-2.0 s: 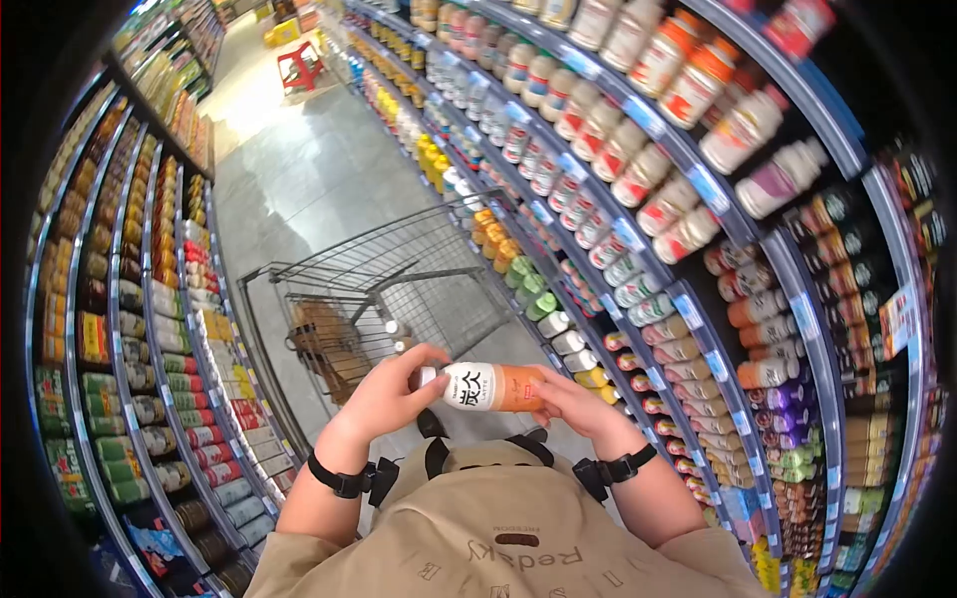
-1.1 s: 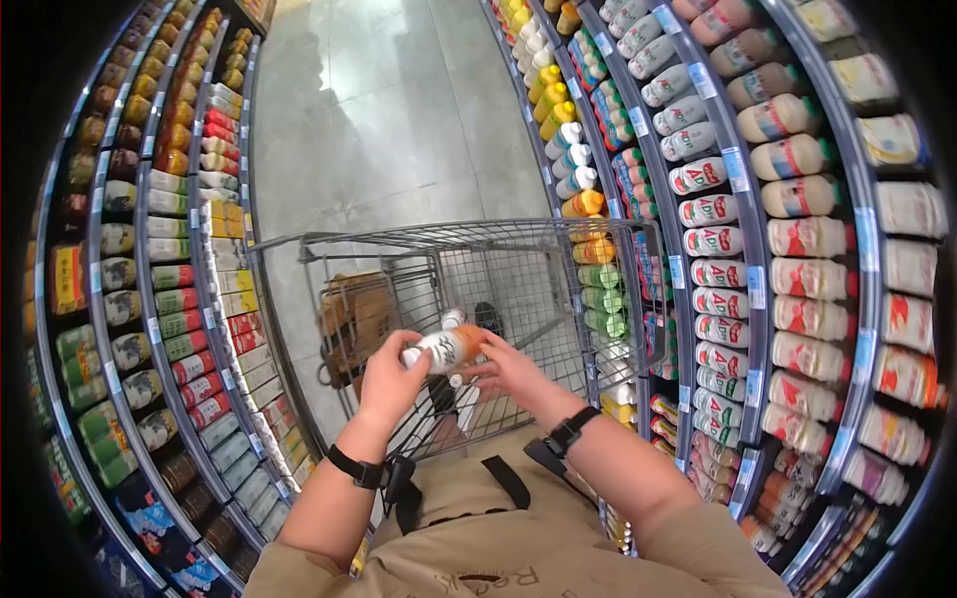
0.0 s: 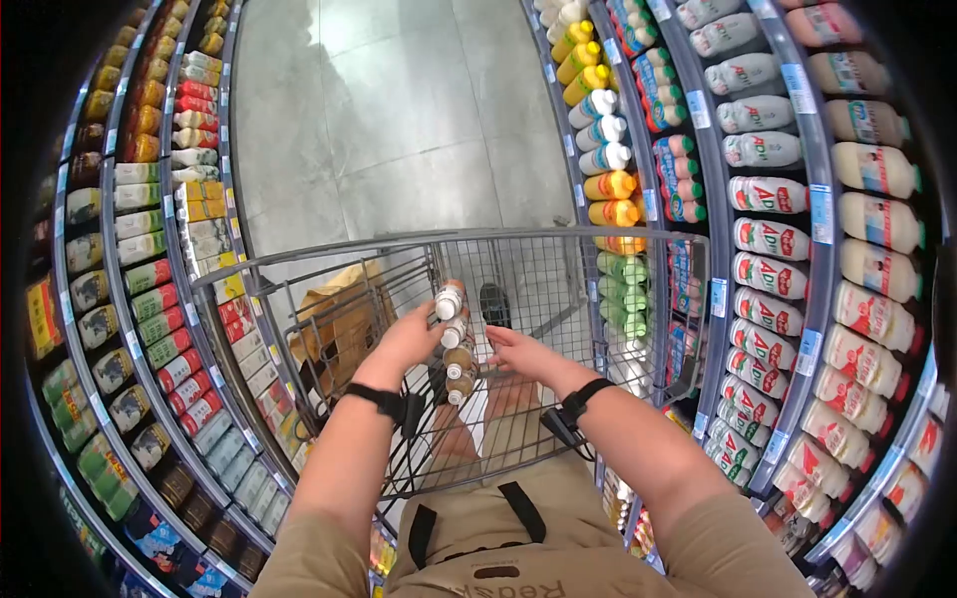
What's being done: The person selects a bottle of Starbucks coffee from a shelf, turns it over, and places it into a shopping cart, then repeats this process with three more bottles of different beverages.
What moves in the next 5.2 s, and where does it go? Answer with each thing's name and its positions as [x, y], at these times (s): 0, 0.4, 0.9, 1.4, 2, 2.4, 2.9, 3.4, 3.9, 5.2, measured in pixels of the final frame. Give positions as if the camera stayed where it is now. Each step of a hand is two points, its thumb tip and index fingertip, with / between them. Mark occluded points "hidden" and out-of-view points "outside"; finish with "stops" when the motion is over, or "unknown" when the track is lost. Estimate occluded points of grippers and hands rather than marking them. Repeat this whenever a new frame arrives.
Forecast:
white and orange latte bottle: [746, 568] [746, 568] [746, 568] [746, 568] [746, 568] [746, 568] [734, 580] [722, 592] outside outside
left hand: [442, 327]/[428, 301] [352, 427]/[347, 398] [368, 481]/[359, 455] [385, 480]/[374, 455] [634, 585]/[643, 568] outside [747, 596]/[751, 585] [741, 597]/[752, 591] outside outside
right hand: [495, 351]/[484, 327] [548, 407]/[534, 376] [609, 540]/[606, 520] [605, 570]/[603, 556] outside outside outside outside/[739, 594] outside outside

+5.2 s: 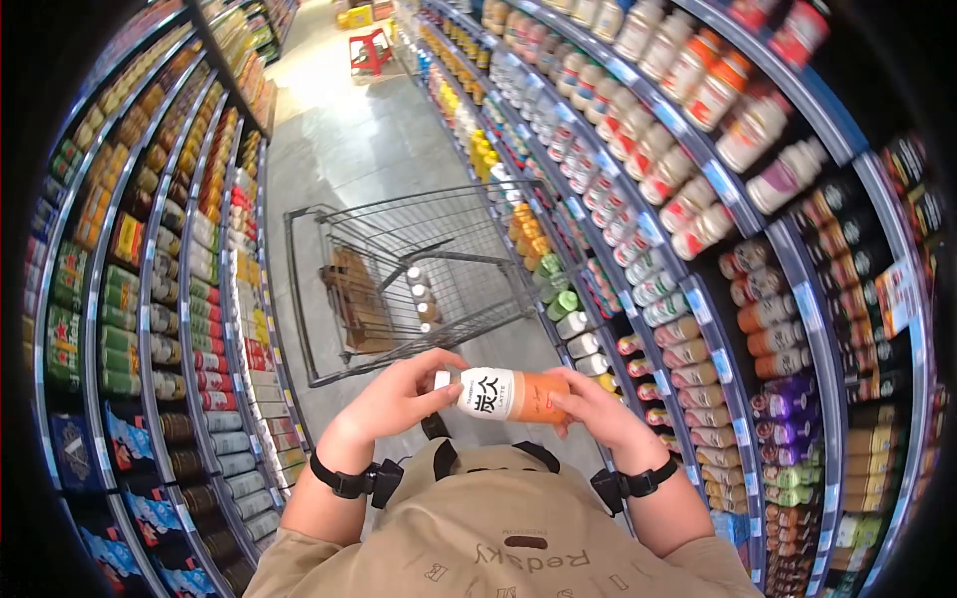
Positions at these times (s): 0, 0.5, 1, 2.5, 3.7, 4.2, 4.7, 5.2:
white and orange latte bottle: [505, 395] [374, 337] [386, 267] [410, 259] stops
left hand: [459, 390]/[465, 371] [330, 333]/[339, 321] [363, 253]/[363, 251] [398, 243]/[393, 243] [450, 359]/[457, 342] [670, 443]/[676, 427] [738, 438]/[745, 426] [791, 416]/[796, 405]
right hand: [550, 396]/[538, 383] [401, 318]/[398, 322] [406, 253]/[405, 262] [459, 240]/[458, 249] [631, 437]/[625, 419] [711, 546]/[712, 532] [721, 523]/[724, 508] [780, 450]/[789, 429]

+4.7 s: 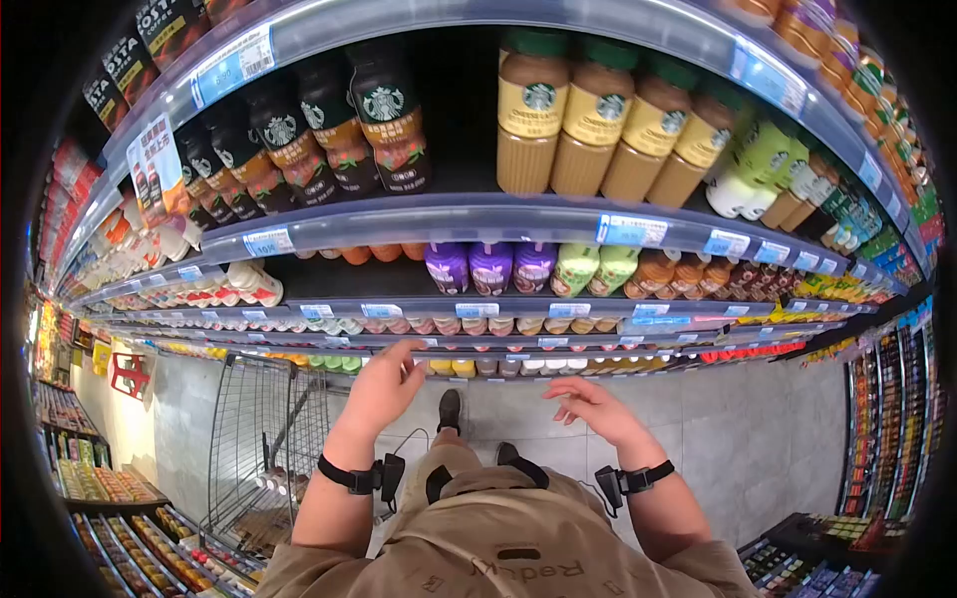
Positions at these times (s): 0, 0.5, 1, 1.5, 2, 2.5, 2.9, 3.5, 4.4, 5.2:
purple drink bottle: [446, 265] [441, 278] [435, 292] [447, 385] [460, 494] [364, 541] [284, 585] [241, 536] [252, 480] [264, 469]
left hand: [421, 368]/[420, 345] [447, 263]/[445, 244] [432, 295]/[433, 262] [441, 372]/[424, 347] [419, 502]/[415, 481] [321, 579]/[314, 554] outside/[255, 594] [225, 550]/[225, 544] [244, 477]/[247, 484] [242, 481]/[248, 489]
right hand: [563, 402]/[550, 384] [476, 308]/[467, 271] [457, 316]/[455, 268] [467, 422]/[446, 379] [494, 501]/[480, 490] [375, 527]/[374, 520] [272, 576]/[280, 572] [227, 515]/[236, 525] [242, 472]/[251, 471] [249, 450]/[259, 449]

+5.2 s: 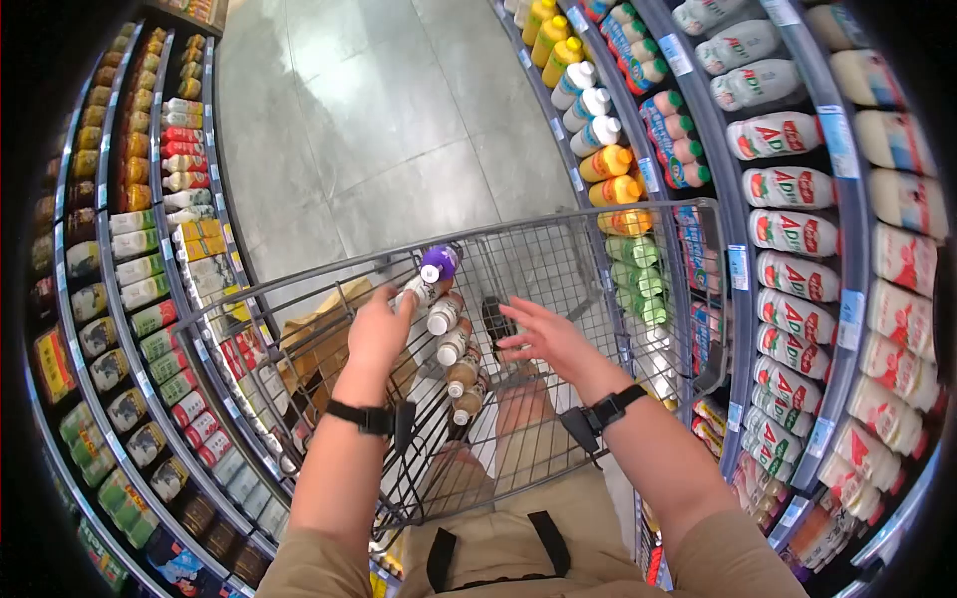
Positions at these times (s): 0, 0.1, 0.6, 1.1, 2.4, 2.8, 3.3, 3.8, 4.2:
left hand: [411, 294]/[391, 292] [400, 326]/[385, 322] [352, 539]/[342, 518] [421, 596]/[417, 581] outside outside outside outside outside
right hand: [519, 316]/[511, 301] [539, 332]/[529, 314] [605, 544]/[587, 515] outside outside outside outside outside outside

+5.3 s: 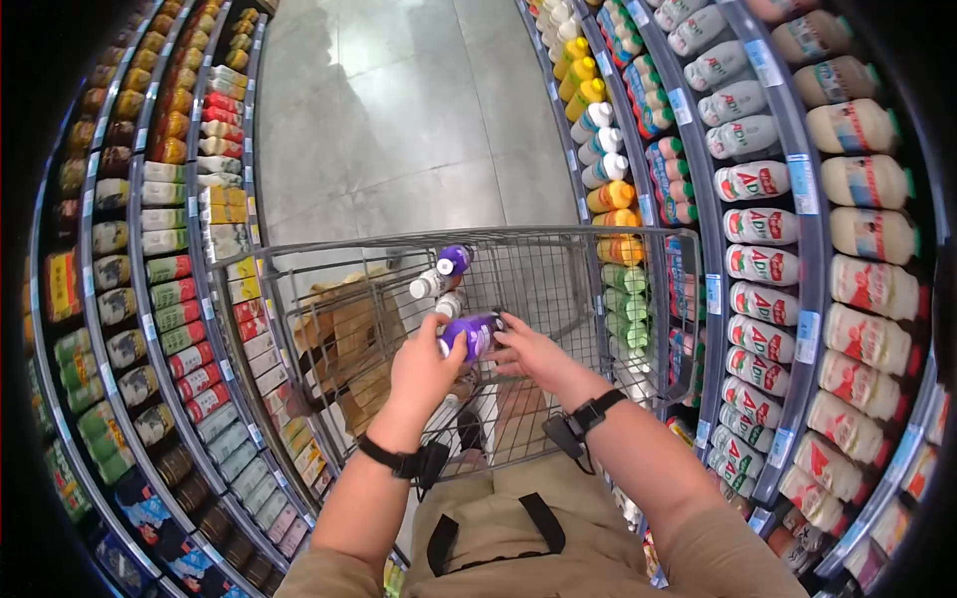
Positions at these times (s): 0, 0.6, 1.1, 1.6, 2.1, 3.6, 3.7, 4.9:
purple drink bottle: [470, 336] [466, 281] [462, 290] stops
left hand: [462, 339]/[446, 327] [470, 285]/[445, 275] [453, 314]/[429, 303] [363, 507]/[357, 494] [381, 547]/[378, 534] outside outside outside
right hand: [499, 330]/[497, 318] [476, 312]/[476, 299] [509, 338]/[504, 322] [541, 531]/[533, 510] outside/[600, 589] outside outside outside

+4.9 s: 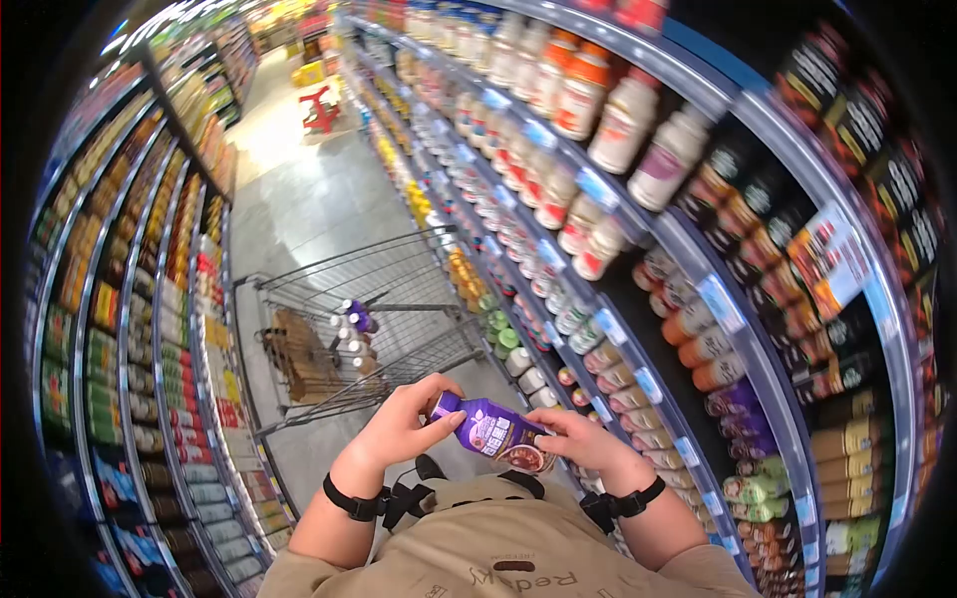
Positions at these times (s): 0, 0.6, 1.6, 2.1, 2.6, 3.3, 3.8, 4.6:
purple drink bottle: [498, 434] [334, 392] [367, 334] [371, 337] [369, 339] [369, 339] [369, 339] hidden
left hand: [461, 419]/[458, 399] [290, 397]/[288, 386] [360, 324]/[353, 321] [370, 335]/[362, 330] [343, 324]/[340, 322] [294, 402]/[293, 391] [377, 393]/[383, 377] [743, 503]/[756, 487]
right hand: [531, 440]/[515, 429] [353, 358]/[351, 388] [372, 328]/[377, 333] [369, 330]/[372, 336] [386, 299]/[390, 306] [470, 415]/[467, 410] [546, 477]/[536, 478] [715, 553]/[722, 540]

